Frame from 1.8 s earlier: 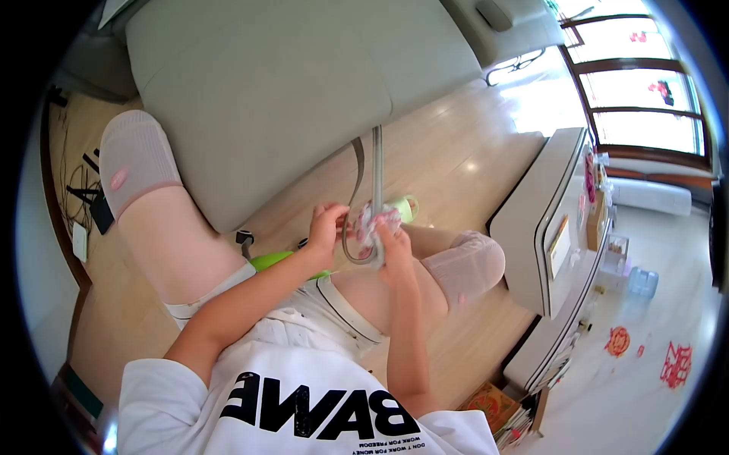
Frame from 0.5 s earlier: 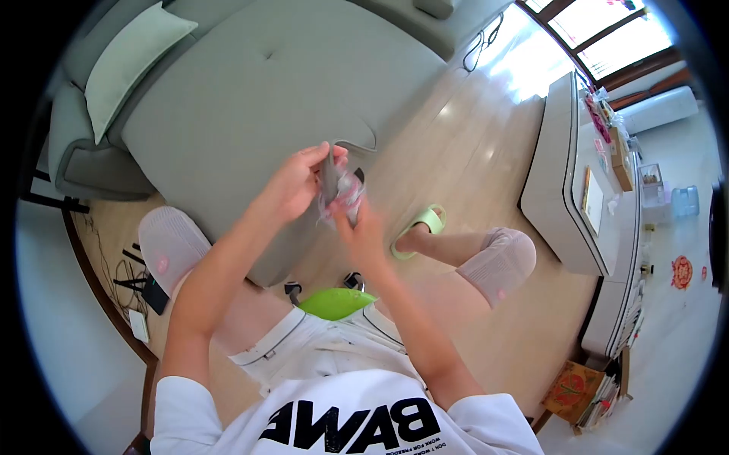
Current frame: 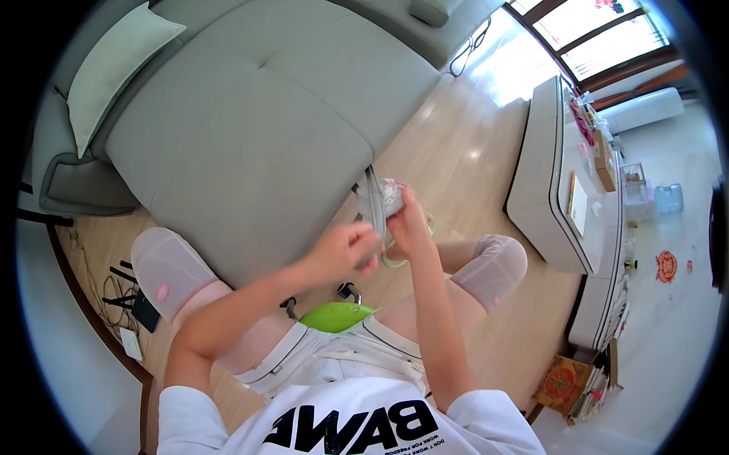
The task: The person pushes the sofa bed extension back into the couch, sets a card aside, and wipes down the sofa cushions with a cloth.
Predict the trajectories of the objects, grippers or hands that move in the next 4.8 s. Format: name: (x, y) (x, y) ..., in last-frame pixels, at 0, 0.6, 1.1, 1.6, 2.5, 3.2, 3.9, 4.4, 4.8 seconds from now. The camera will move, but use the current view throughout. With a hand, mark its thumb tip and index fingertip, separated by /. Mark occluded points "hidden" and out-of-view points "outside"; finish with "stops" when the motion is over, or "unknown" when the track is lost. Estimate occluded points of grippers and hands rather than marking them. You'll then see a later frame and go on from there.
pink and white cloth: (388, 198) (380, 220) (374, 257) (357, 250) (353, 194) (432, 181) (325, 89) (245, 111) (244, 173)
left hand: (378, 235)/(377, 251) (376, 267)/(371, 277) (376, 230)/(386, 241) (356, 193)/(369, 199) (334, 177)/(348, 197) (345, 254)/(335, 248) (221, 208)/(218, 190) (201, 222)/(186, 194) (213, 183)/(201, 156)
right hand: (408, 184)/(390, 182) (384, 212)/(377, 218) (367, 272)/(371, 264) (352, 259)/(356, 251) (355, 197)/(357, 182) (418, 190)/(424, 183) (302, 108)/(308, 84) (243, 128)/(238, 106) (227, 214)/(213, 195)

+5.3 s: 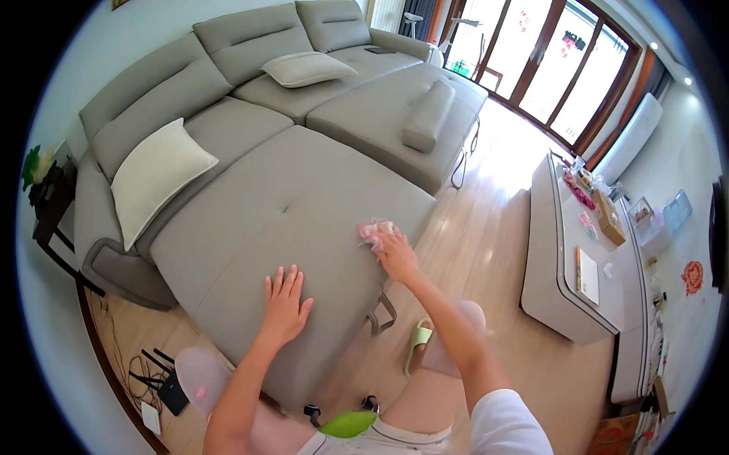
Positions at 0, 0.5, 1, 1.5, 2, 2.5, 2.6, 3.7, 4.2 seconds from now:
pink and white cloth: (375, 233) (389, 221) (371, 197) stops
long gray bolster cushion: (428, 115) (428, 115) (428, 115) (428, 115) (409, 118) (324, 159) (302, 163) (323, 135) (323, 135)
left hand: (309, 301)/(299, 274) (347, 187)/(350, 171) (337, 173)/(340, 162) (332, 183)/(336, 169) (333, 179)/(337, 165) (311, 147)/(291, 170) (287, 164)/(265, 168) (423, 167)/(408, 142) (421, 165)/(405, 145)
right hand: (377, 250)/(375, 230) (398, 237)/(387, 216) (371, 206)/(369, 189) (405, 122)/(435, 114) (411, 132)/(404, 143) (352, 237)/(331, 251) (332, 241)/(323, 231) (432, 173)/(431, 164) (452, 132)/(453, 129)

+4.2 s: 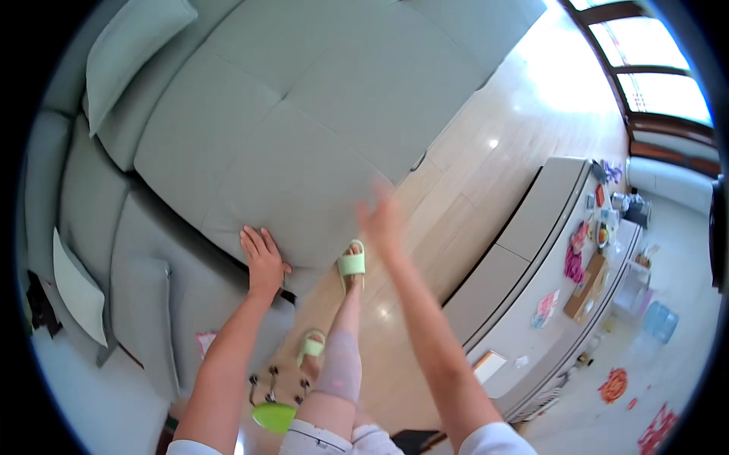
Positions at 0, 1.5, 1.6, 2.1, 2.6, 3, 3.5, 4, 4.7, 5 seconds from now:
wide gray sofa bed extension: (319, 114) (319, 114) (319, 114) (319, 114) (420, 53) (448, 4) outside outside (412, 11) (412, 11)
left hand: (286, 262)/(261, 226) (418, 178)/(406, 191) (433, 174)/(423, 189) (413, 154)/(416, 158) (458, 137)/(475, 138) (516, 158)/(533, 166) (519, 124)/(536, 132) (439, 131)/(456, 135) (460, 103)/(445, 103) (425, 129)/(400, 140)
right hand: (359, 202)/(375, 177) (491, 90)/(484, 85) (507, 89)/(503, 85) (491, 70)/(491, 70) (515, 51)/(523, 60) (557, 48)/(567, 58) (561, 24)/(567, 33) (523, 43)/(518, 49) (483, 79)/(476, 74) (477, 72)/(483, 54)

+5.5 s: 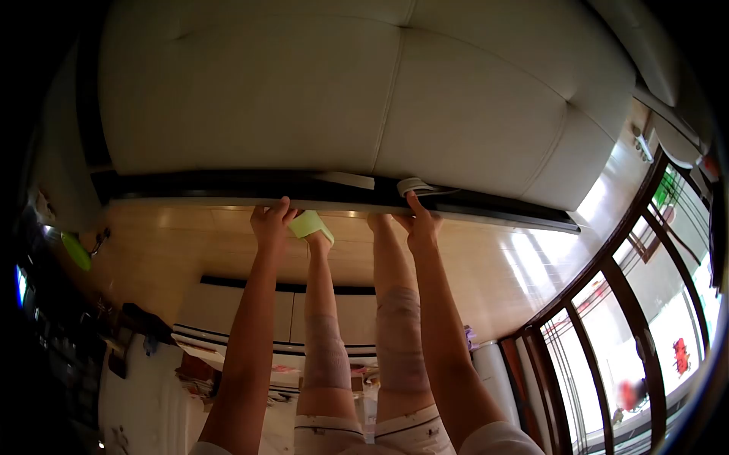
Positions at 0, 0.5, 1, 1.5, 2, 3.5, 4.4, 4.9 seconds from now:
wide gray sofa bed extension: (364, 108) (387, 46) outside outside outside outside stops
left hand: (285, 194)/(278, 199) (271, 128)/(269, 141) outside/(283, 11) outside outside (185, 213)/(184, 205) (67, 218)/(55, 210) (70, 224)/(59, 206)
right hand: (411, 192)/(413, 198) (440, 143)/(435, 151) (474, 20)/(470, 34) outside outside (232, 139)/(223, 109) unknown

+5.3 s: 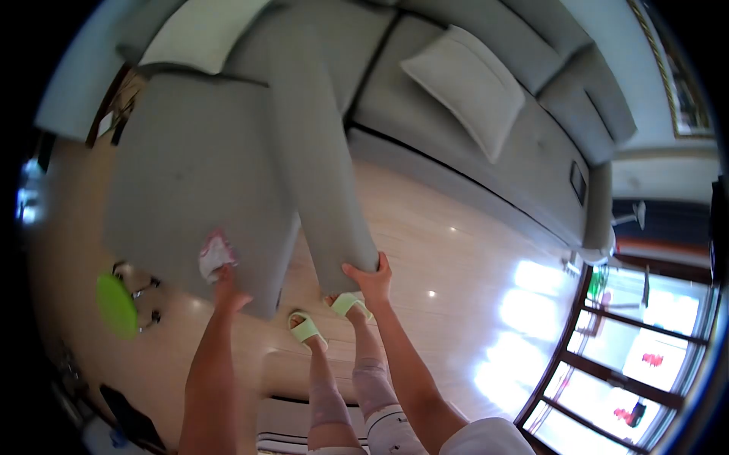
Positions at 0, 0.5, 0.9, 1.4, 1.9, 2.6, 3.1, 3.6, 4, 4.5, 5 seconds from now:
pink and white cloth: (216, 255) (213, 256) (214, 257) (214, 256) (209, 265) (177, 295) (163, 289) (162, 293) (151, 299) (97, 338) hidden
long gray bolster cushion: (319, 159) (546, 138) (535, 142) stops
narrow gray sofa bed extension: (199, 188) (199, 188) (199, 188) (199, 188) (199, 188) (199, 188) (199, 188) (199, 188) (187, 216) (134, 214) (188, 191)
left hand: (250, 299)/(224, 262) (248, 297)/(220, 260) (249, 296)/(224, 264) (242, 297)/(228, 269) (219, 280)/(218, 263) (183, 286)/(178, 278) (175, 286)/(178, 283) (172, 286)/(178, 283) (162, 297)/(169, 293) (119, 324)/(122, 315) (164, 283)/(165, 279)
right hand: (346, 267)/(364, 256) (515, 177)/(511, 176) (371, 193)/(384, 183) (246, 250)/(261, 203) (250, 248)/(265, 203) (251, 247)/(261, 206) (187, 293)/(199, 283) (168, 305)/(170, 293) (158, 252)/(168, 235) (89, 292)/(90, 268) (151, 272)/(162, 265)

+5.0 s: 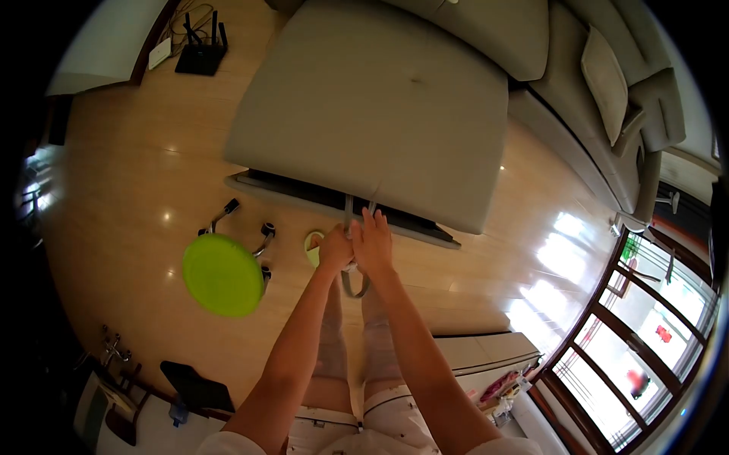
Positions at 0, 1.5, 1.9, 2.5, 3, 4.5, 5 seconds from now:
pink and white cloth: hidden (337, 225) (330, 218) (330, 177) (357, 126) (372, 100) (290, 172)
narrow gray sofa bed extension: (376, 119) (387, 123) (382, 135) (392, 119) (401, 99) (430, 43) (404, 36)
left hand: (360, 235)/(349, 230) (337, 217)/(331, 213) (330, 209)/(326, 203) (325, 184)/(330, 161) (344, 132)/(355, 111) (367, 103)/(369, 95) (289, 173)/(285, 167)
right hand: (355, 224)/(364, 213) (414, 228)/(405, 231) (418, 225)/(411, 226) (427, 203)/(421, 204) (447, 153)/(446, 155) (472, 64)/(473, 65) (364, 112)/(368, 110)

